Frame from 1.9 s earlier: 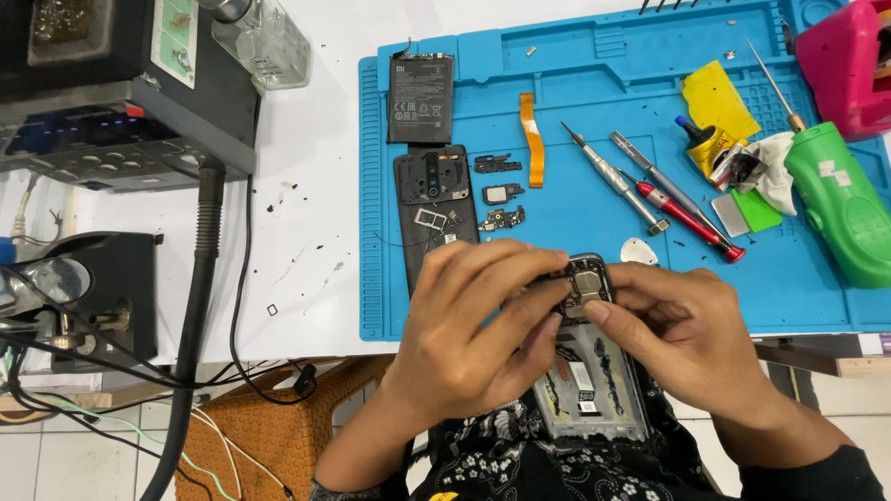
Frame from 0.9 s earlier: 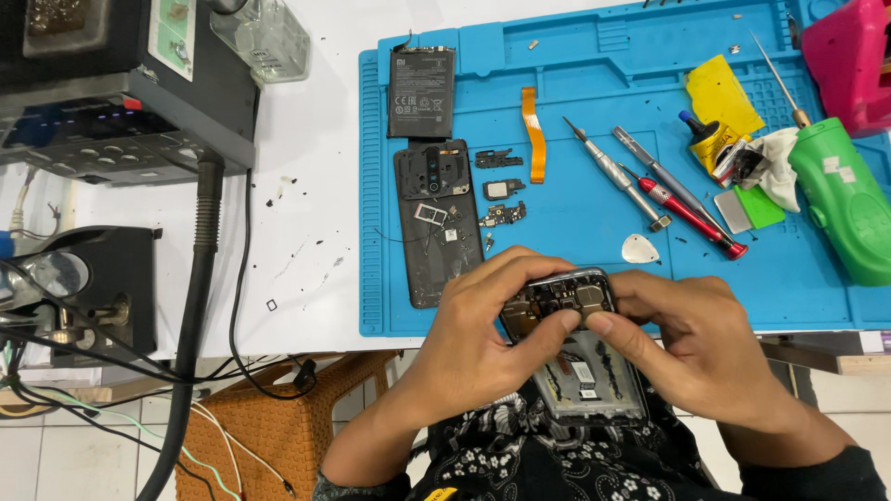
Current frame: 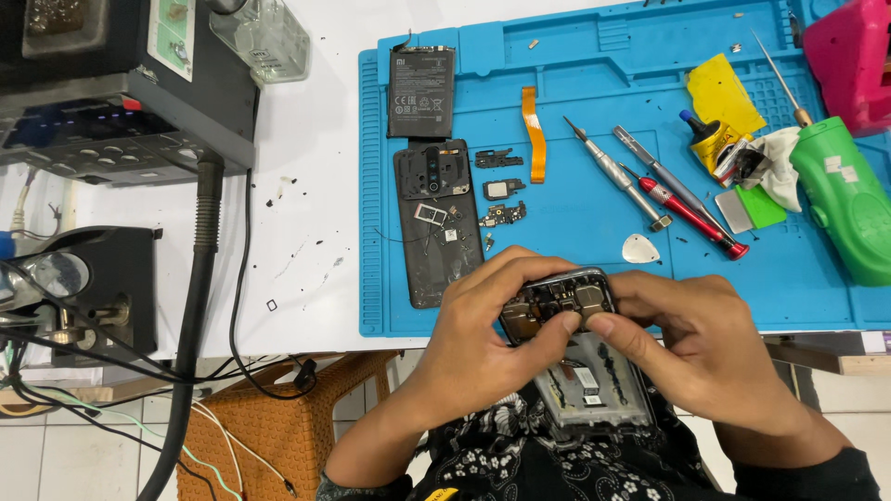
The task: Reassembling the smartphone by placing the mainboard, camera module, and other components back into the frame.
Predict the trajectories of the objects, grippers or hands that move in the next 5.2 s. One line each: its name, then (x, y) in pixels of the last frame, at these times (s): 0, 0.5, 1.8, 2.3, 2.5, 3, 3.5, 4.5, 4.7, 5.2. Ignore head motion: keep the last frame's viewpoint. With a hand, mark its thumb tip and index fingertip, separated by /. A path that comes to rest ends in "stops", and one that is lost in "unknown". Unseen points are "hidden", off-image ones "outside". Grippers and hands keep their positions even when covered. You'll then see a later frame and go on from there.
open smartphone frame with mainboard: (576, 349) (576, 351) (576, 347) (584, 351) (583, 355) (594, 327) (601, 327) (598, 321) stops
left hand: (577, 313)/(577, 274) (545, 297)/(566, 265) (536, 298)/(550, 270) (538, 307)/(553, 273) (531, 305)/(552, 278) (483, 252)/(487, 209) (542, 266)/(532, 201) (586, 327)/(559, 223) (589, 311)/(562, 226) (583, 302)/(565, 231)
right hand: (594, 320)/(585, 309) (599, 315)/(588, 297) (611, 321)/(604, 302) (617, 325)/(609, 302) (615, 323)/(604, 304) (628, 288)/(624, 279) (640, 292)/(632, 270) (637, 284)/(633, 262) (634, 285)/(629, 264) (629, 289)/(624, 267)

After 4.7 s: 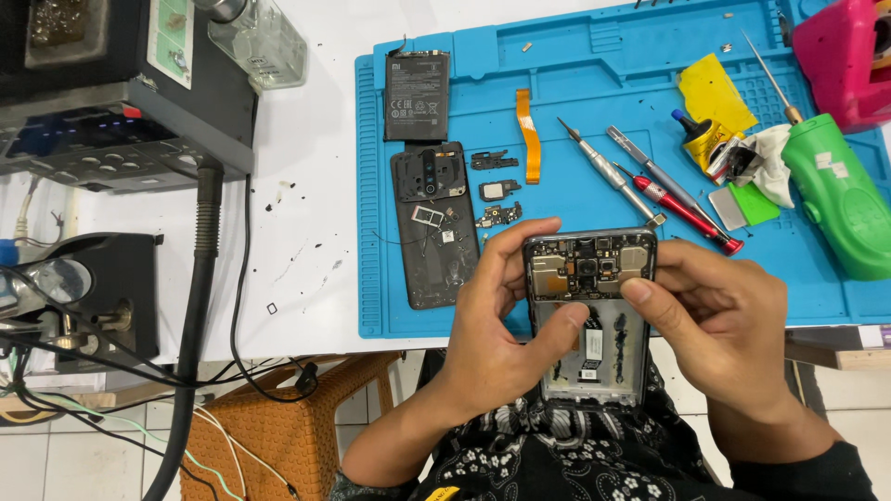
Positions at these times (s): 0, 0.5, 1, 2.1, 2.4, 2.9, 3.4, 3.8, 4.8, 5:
open smartphone frame with mainboard: (590, 317) (589, 318) (590, 320) (598, 321) (621, 287) (612, 289) (609, 289) (610, 290) (601, 294) (599, 296)
tiny camera module with copper flex: (450, 213) (450, 213) (450, 213) (450, 213) hidden hidden hidden hidden (584, 223) (588, 222)
left hand: (582, 309)/(555, 226) (577, 300)/(558, 231) (578, 306)/(560, 236) (585, 302)/(566, 223) (478, 240)/(478, 204) (451, 216)/(450, 209) (426, 228)/(449, 214) (434, 212)/(447, 216) (569, 233)/(574, 227) (553, 223)/(579, 220)
right hand: (628, 283)/(623, 262) (623, 287)/(618, 265) (624, 292)/(620, 275) (638, 283)/(638, 258) (657, 246)/(661, 235) (647, 245)/(664, 253) (643, 246)/(661, 258) (642, 246)/(662, 268) (631, 255)/(626, 240) (629, 258)/(626, 243)

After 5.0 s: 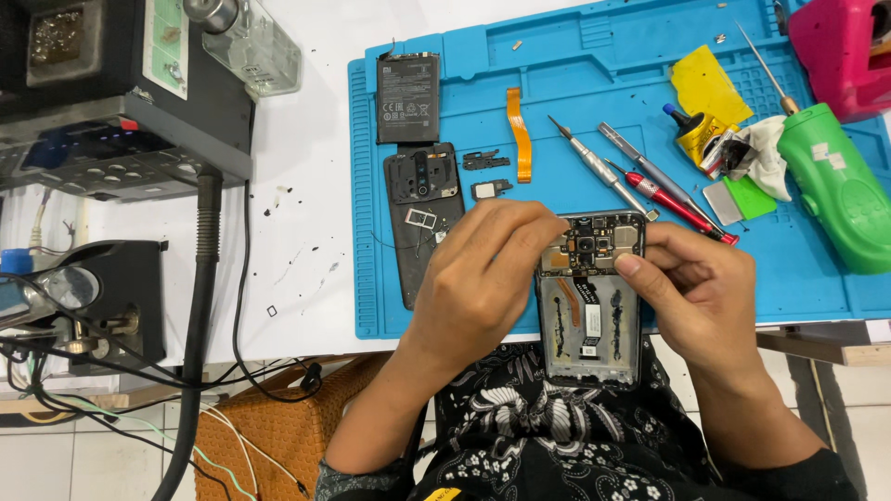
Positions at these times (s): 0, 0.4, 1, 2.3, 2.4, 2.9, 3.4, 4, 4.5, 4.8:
open smartphone frame with mainboard: (590, 298) (590, 300) (590, 300) (601, 319) (600, 319) (589, 320) stops
tiny camera module with copper flex: (567, 227) hidden hidden (576, 242) (574, 244) (560, 258) (556, 263) (564, 256) stops
left hand: (533, 228)/(559, 225) (567, 230)/(573, 228) (562, 230)/(573, 230) (555, 254)/(572, 243) (560, 260)/(562, 244) (556, 261)/(557, 249) (546, 273)/(562, 257) (546, 263)/(561, 252) (558, 259)/(563, 256) (559, 254)/(562, 255)
right hand: (619, 259)/(617, 244) (616, 264)/(614, 247) (614, 265)/(618, 259) (619, 268)/(612, 268) (619, 269)/(611, 267) (606, 284)/(598, 273) (604, 288)/(598, 281) (611, 282)/(599, 270) stops

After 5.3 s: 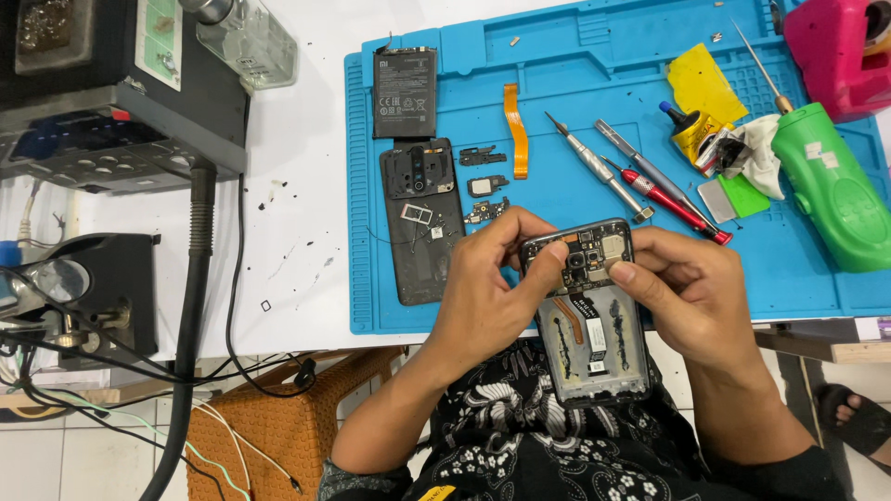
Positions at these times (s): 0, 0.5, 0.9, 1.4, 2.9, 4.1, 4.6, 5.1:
open smartphone frame with mainboard: (586, 312) (588, 306) (599, 299) (603, 295) (603, 285) (608, 290) (606, 292) (564, 276)
thin black antenna cable: (388, 241) (388, 241) hidden hidden (597, 253) (597, 264) (590, 278) hidden
tiny camera module with copper flex: (569, 238) (576, 223) (593, 213) (599, 211) (595, 193) (594, 200) (591, 208) (515, 205)
left hand: (562, 246)/(557, 253) (563, 269)/(553, 281) (402, 241)/(409, 230) (405, 245)/(400, 243) (568, 246)/(575, 257) (586, 275)/(580, 278) (578, 258)/(557, 217) (526, 235)/(524, 219)
right hand: (614, 267)/(601, 254) (620, 257)/(610, 231) (627, 247)/(632, 232) (629, 247)/(638, 236) (618, 253)/(606, 234) (612, 248)/(616, 251) (606, 254)/(609, 253) (769, 239)/(755, 244)

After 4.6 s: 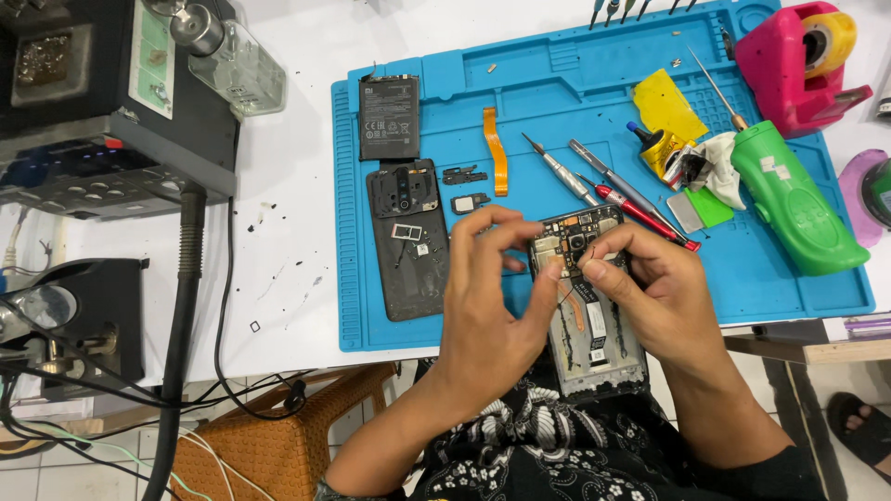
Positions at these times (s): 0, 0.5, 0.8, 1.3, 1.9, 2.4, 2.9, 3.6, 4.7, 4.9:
open smartphone frame with mainboard: (588, 301) (547, 286) (531, 271) (508, 289) (510, 283) (510, 288) (518, 281) (513, 292) (490, 292) (491, 293)
green rotary tool with metal rod: (791, 198) (791, 198) (791, 198) (791, 198) (791, 198) (791, 198) (791, 198) (846, 140) (690, 291) (688, 291)
thin black antenna cable: (572, 288) hidden hidden hidden hidden hidden hidden (525, 242) stops
tiny camera module with copper flex: (569, 221) (499, 220) (463, 227) (447, 259) (442, 267) (439, 284) (429, 265) (429, 277) (418, 281) (419, 281)
left hand: (558, 268)/(537, 230) (510, 248)/(508, 233) (482, 246)/(477, 198) (483, 264)/(471, 225) (480, 256)/(467, 227) (480, 271)/(465, 242) (465, 251)/(450, 224) (466, 263)/(458, 231) (452, 269)/(451, 237) (453, 271)/(451, 238)
right hand: (587, 264)/(590, 264) (733, 246)/(721, 250) (664, 248)/(673, 245) (560, 246)/(549, 242) (559, 242)/(560, 242) (579, 237)/(578, 238) (617, 237)/(600, 220) (802, 170)/(820, 150) (651, 325)/(667, 258) (649, 325)/(666, 259)

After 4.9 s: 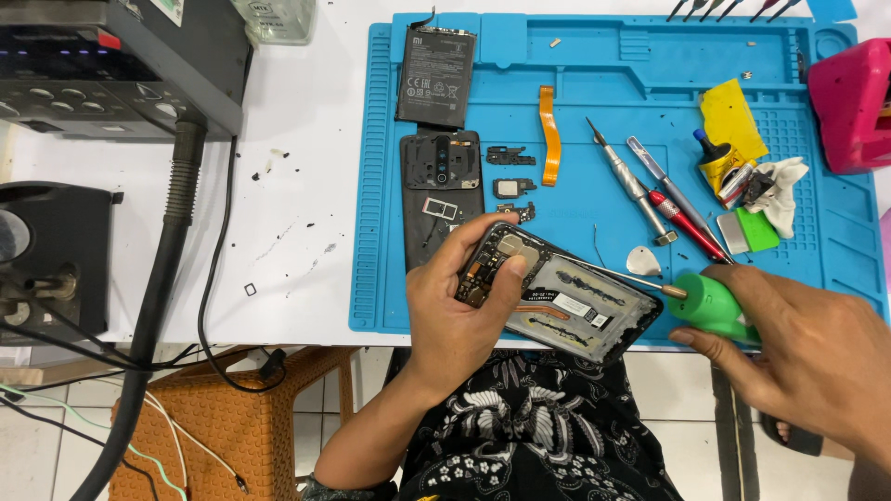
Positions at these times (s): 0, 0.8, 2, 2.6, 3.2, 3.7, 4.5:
open smartphone frame with mainboard: (558, 294) (555, 294) (559, 294) (569, 274) (576, 287) (581, 286) (587, 285)
green rotary tool with metal rod: (731, 315) (719, 326) (717, 338) (711, 334) (705, 330) (875, 252) (854, 240)
left hand: (522, 264)/(515, 225) (520, 264)/(511, 224) (515, 262)/(502, 223) (518, 266)/(523, 250) (534, 281)/(529, 284) (513, 270)/(513, 272) (511, 278)/(505, 283)
right hand: (682, 342)/(708, 277) (669, 350)/(697, 297) (670, 360)/(699, 310) (662, 359)/(689, 304) (656, 359)/(691, 304) (811, 249)/(871, 216) (805, 232)/(855, 197)

